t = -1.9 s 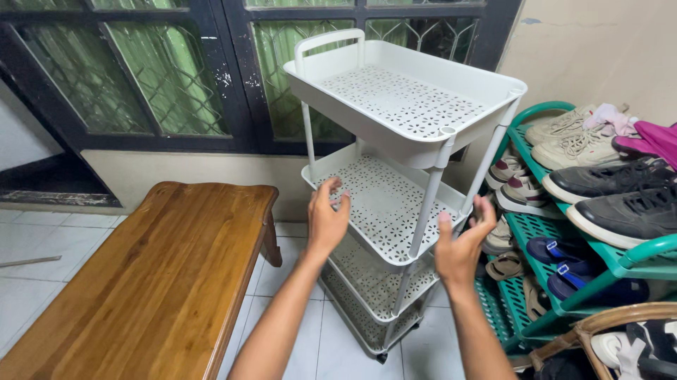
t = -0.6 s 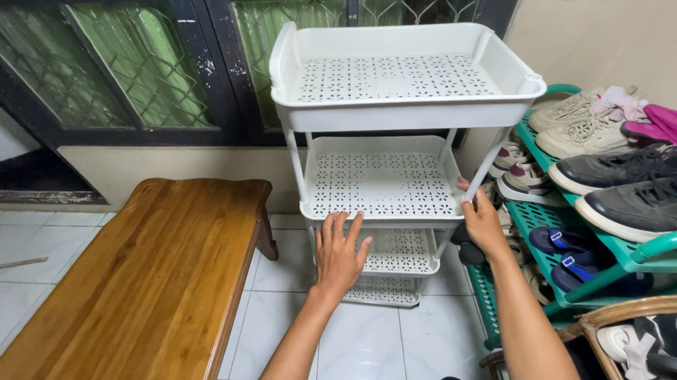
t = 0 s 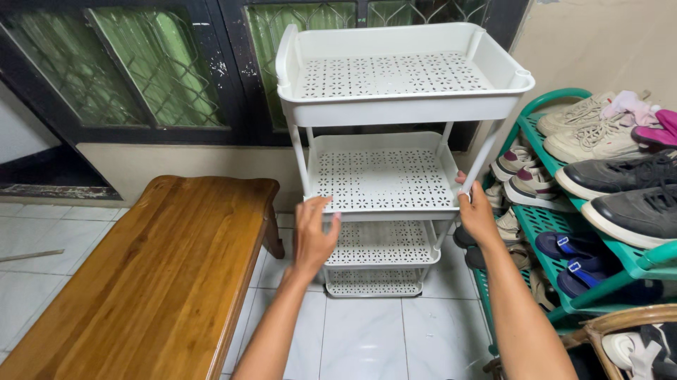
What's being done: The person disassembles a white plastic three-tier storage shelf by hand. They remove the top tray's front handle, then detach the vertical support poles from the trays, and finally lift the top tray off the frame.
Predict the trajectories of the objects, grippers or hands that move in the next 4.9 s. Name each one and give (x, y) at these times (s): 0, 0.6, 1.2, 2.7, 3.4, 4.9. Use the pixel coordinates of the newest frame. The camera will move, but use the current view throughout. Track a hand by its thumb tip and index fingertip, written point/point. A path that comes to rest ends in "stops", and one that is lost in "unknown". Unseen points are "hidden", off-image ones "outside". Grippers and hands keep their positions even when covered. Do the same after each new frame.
white plastic tiered storage cart: (383, 177) (386, 178) (372, 183) (377, 176) (379, 180) (376, 165)
white plastic cart handle: (286, 51) (286, 51) (286, 51) (286, 51) (286, 51) (394, 74)
left hand: (340, 213)/(333, 194) (312, 190)/(311, 184) (337, 222)/(334, 215) (319, 192)/(316, 187) (346, 217)/(340, 212) (335, 94)/(331, 93)
right hand: (461, 192)/(458, 180) (437, 202)/(474, 192) (434, 178)/(463, 164) (388, 228)/(388, 221) (422, 220)/(418, 222) (456, 93)/(462, 85)

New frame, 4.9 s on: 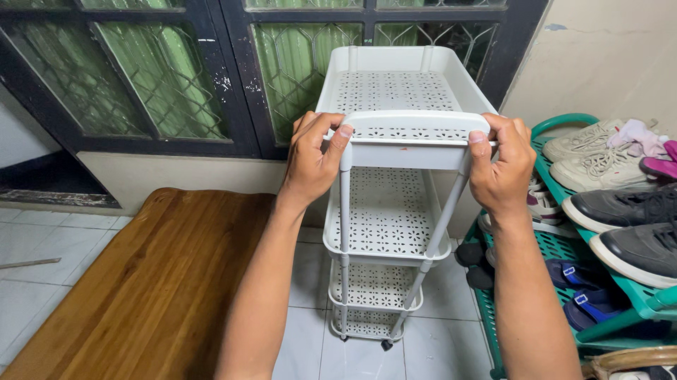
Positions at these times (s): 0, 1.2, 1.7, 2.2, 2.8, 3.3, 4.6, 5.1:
white plastic cart handle: (416, 119) (411, 122) (409, 120) (409, 120) (411, 119) (414, 117) (408, 113) (400, 112)
left hand: (350, 128)/(346, 125) (354, 132)/(350, 114) (353, 132)/(349, 113) (352, 130)/(349, 113) (355, 129)/(351, 110) (354, 131)/(343, 121) stops
right hand: (475, 131)/(480, 122) (466, 131)/(473, 114) (466, 129)/(472, 113) (466, 130)/(469, 113) (467, 127)/(475, 113) (468, 126)/(476, 107) (453, 123)/(462, 100) (399, 126)/(414, 100)

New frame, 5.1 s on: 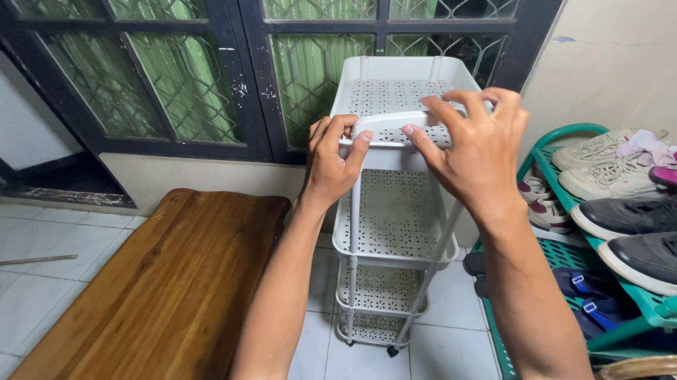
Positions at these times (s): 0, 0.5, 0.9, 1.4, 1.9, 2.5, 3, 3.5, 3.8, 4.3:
white plastic cart handle: (413, 118) (407, 118) (409, 117) (408, 118) (415, 118) (424, 115) (424, 119) (424, 123) (420, 163) (394, 250)
left hand: (369, 134)/(359, 127) (371, 135)/(359, 128) (366, 135)/(360, 131) (363, 130)/(360, 124) (360, 128)/(357, 123) (358, 128)/(356, 123) (360, 138)/(357, 119) (357, 133)/(356, 111) (343, 174)/(343, 144) (337, 247)/(333, 222)
right hand: (412, 131)/(427, 106) (391, 137)/(392, 113) (394, 131)/(400, 111) (390, 131)/(397, 110) (467, 115)/(476, 92) (485, 129)/(473, 124) (483, 132)/(476, 115) (482, 136)/(491, 116) (481, 177)/(493, 146) (453, 252)/(467, 225)

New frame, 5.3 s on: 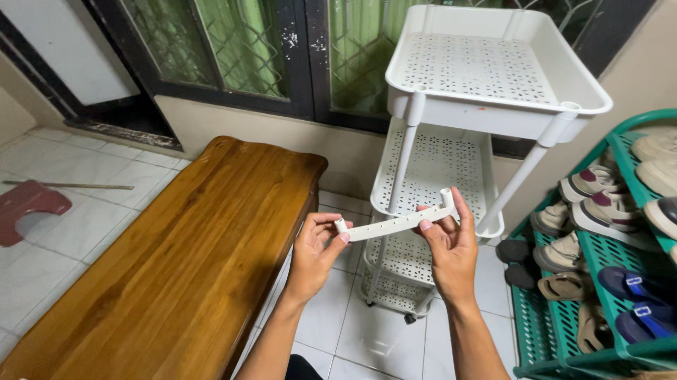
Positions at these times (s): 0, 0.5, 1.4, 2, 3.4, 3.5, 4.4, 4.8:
white plastic cart handle: (396, 225) (263, 253) (124, 344) (83, 352) (57, 373) (57, 373) (57, 373) hidden
left hand: (345, 238)/(339, 218) (261, 308)/(260, 290) outside outside outside outside (311, 238)/(307, 222) (427, 104)/(422, 63)
right hand: (427, 225)/(453, 192) (281, 230)/(282, 207) (159, 350)/(151, 338) (123, 351)/(115, 344) (131, 344)/(130, 332) (146, 333)/(146, 323) (377, 200)/(379, 182) (581, 103)/(619, 81)

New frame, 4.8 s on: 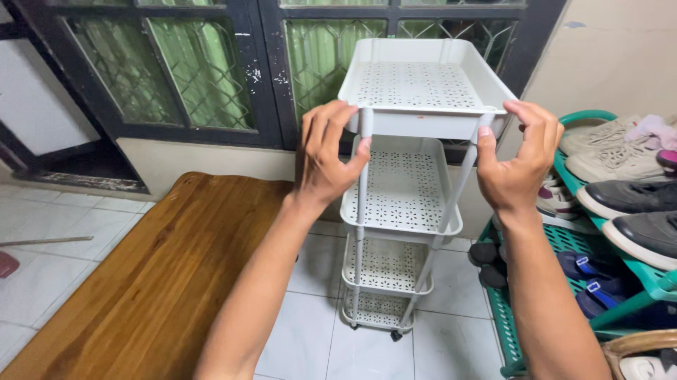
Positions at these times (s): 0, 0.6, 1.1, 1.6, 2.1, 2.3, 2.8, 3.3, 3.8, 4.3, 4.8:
left hand: (364, 141)/(352, 109) (378, 140)/(368, 101) (359, 141)/(370, 148) (357, 139)/(365, 155) (354, 130)/(372, 154) (350, 128)/(370, 159) (346, 129)/(368, 155) (399, 140)/(384, 98) (402, 135)/(398, 98) stops
right hand: (485, 130)/(507, 111) (457, 139)/(497, 106) (454, 137)/(491, 106) (457, 135)/(492, 106) (459, 135)/(495, 109) (459, 136)/(495, 111) (460, 139)/(494, 111) (476, 149)/(473, 147) (477, 146)/(461, 150) (482, 142)/(462, 163) (497, 142)/(462, 166)

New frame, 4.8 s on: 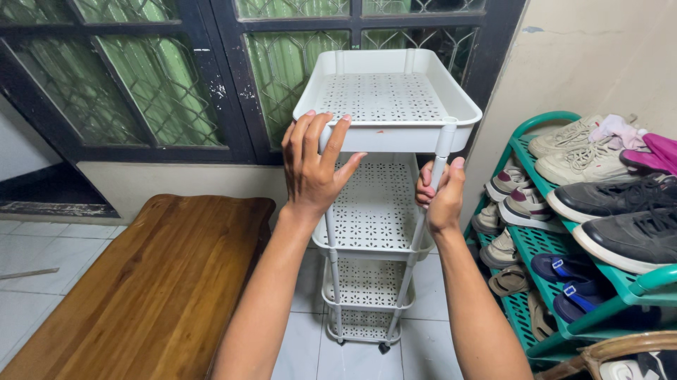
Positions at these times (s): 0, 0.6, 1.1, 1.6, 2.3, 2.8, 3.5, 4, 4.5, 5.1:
white plastic tiered storage cart: (376, 196) (376, 196) (376, 196) (376, 196) (376, 196) (379, 199) (373, 197) (382, 203) (379, 209) (383, 210)
left hand: (362, 154)/(347, 118) (320, 148)/(328, 161) (320, 146)/(328, 168) (320, 147)/(327, 172) (344, 232)/(320, 211) (339, 244)/(330, 237) (318, 225)/(311, 213) (306, 205)/(300, 194) (344, 264)/(319, 239) (362, 277)/(338, 251)
right hand: (463, 157)/(430, 182) (456, 156)/(428, 180) (453, 157)/(428, 181) (451, 156)/(428, 182) (447, 201)/(431, 208) (427, 234)/(422, 240) (399, 256)/(400, 257) (356, 276)/(358, 259) (427, 232)/(430, 215) (444, 219)/(449, 210)

